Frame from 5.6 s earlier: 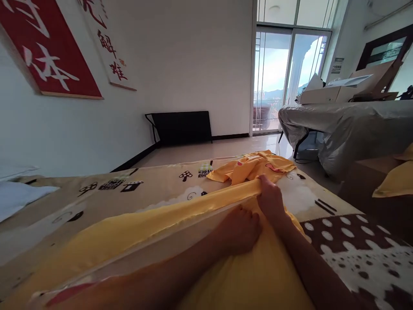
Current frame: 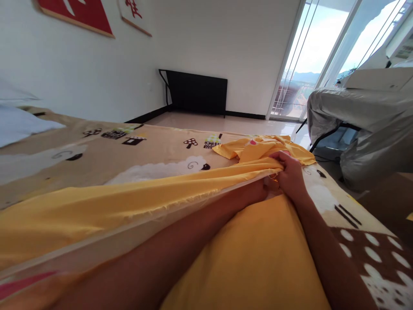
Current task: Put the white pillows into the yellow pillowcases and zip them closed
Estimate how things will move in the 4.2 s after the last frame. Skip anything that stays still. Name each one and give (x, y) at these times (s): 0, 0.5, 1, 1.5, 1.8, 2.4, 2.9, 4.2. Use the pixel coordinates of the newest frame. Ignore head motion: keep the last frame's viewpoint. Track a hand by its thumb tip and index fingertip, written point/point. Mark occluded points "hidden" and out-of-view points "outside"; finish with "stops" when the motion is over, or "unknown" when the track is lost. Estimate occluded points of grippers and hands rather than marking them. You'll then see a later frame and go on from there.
yellow pillowcase with white pillow inside: (213, 241) (211, 243) (204, 255) (207, 248) (208, 250) (211, 246) (208, 243) (188, 216)
right hand: (275, 172)/(267, 162) (280, 173)/(271, 161) (274, 173)/(264, 163) (274, 173)/(264, 165) (274, 173)/(264, 164) (277, 176)/(266, 163) (274, 177)/(262, 167) (261, 181)/(255, 175)

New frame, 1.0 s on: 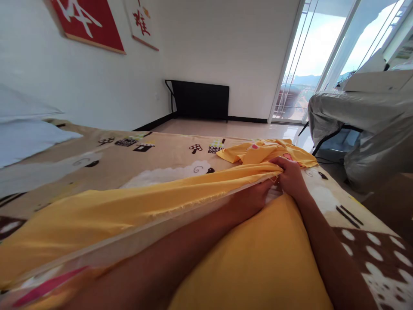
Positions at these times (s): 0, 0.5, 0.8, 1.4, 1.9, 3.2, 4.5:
yellow pillowcase with white pillow inside: (213, 250) (215, 244) (216, 245) (219, 242) (216, 240) (197, 214) (189, 205)
left hand: (274, 189)/(284, 179) (271, 184)/(277, 171) (273, 187)/(281, 180) (276, 189)/(284, 186) (267, 179)/(270, 169) unknown
right hand: (275, 175)/(265, 166) (274, 175)/(265, 167) (274, 175)/(266, 167) (277, 177)/(267, 166) (275, 178)/(264, 169) (263, 183)/(257, 177) (276, 161)/(277, 166)

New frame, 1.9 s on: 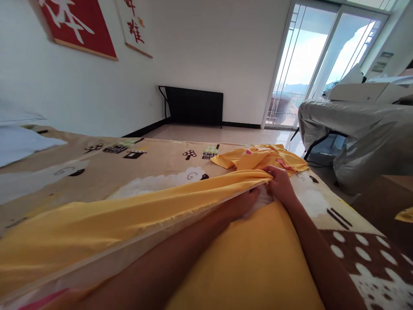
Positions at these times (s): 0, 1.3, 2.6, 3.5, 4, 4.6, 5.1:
yellow pillowcase with white pillow inside: (210, 250) (191, 224) (182, 215) outside hidden hidden (114, 236)
right hand: (268, 184)/(257, 175) (256, 189)/(251, 184) (269, 167)/(270, 172) outside/(408, 47) unknown

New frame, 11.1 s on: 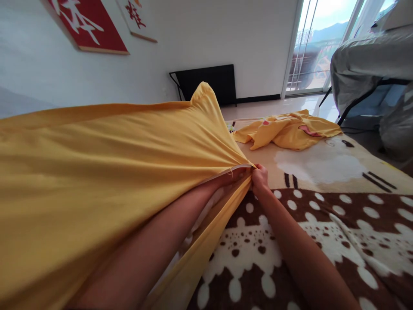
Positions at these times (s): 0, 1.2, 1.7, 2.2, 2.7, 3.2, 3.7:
yellow pillowcase with white pillow inside: (116, 185) (116, 191) (129, 187) (124, 190) (104, 201) (68, 216) outside
right hand: (251, 169)/(249, 167) (242, 171)/(241, 172) (246, 169)/(244, 169) (245, 168)/(243, 168) (244, 169)/(243, 169) (244, 162)/(240, 162) (211, 161)/(212, 153)

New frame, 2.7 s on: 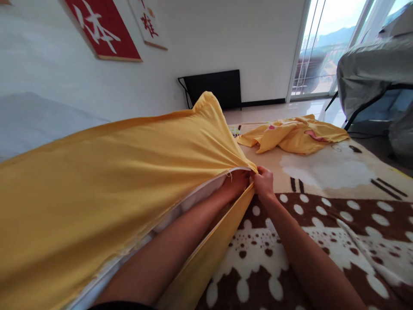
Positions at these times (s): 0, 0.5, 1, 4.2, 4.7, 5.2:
yellow pillowcase with white pillow inside: (123, 198) (95, 210) outside (232, 205) (243, 191) (246, 178)
left hand: (250, 182)/(256, 180) (257, 216)/(250, 182) outside (125, 210)/(128, 227) (179, 188)/(191, 174) (186, 167)/(189, 174)
right hand: (251, 172)/(250, 172) (251, 165)/(247, 165) (226, 164)/(225, 156) outside/(399, 210) (328, 189)/(308, 179) (319, 168)/(309, 168)

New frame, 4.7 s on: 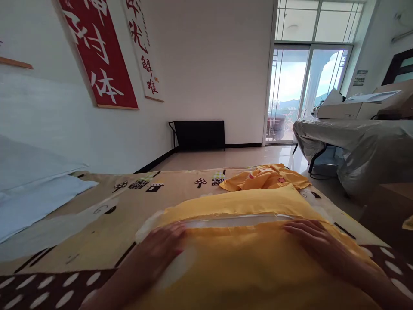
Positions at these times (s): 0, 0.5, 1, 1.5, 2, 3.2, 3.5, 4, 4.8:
yellow pillowcase with white pillow inside: (236, 250) (237, 235) (233, 242) (232, 245) (235, 202) (215, 194) (211, 214) (213, 216) (215, 207)
left hand: (174, 252)/(186, 234) (183, 227)/(183, 233) (173, 236)/(171, 240) (162, 197)/(157, 210) (171, 233)/(169, 240) (136, 224)/(141, 228) (137, 265)/(145, 262) (242, 275)/(248, 273) (291, 236)/(293, 235)
right hand: (301, 242)/(286, 232) (293, 221)/(286, 221) (289, 221)/(290, 226) (289, 202)/(298, 210) (306, 218)/(304, 217) (294, 204)/(286, 204) (296, 227)/(287, 227) (304, 246)/(304, 246) (293, 225)/(288, 227)

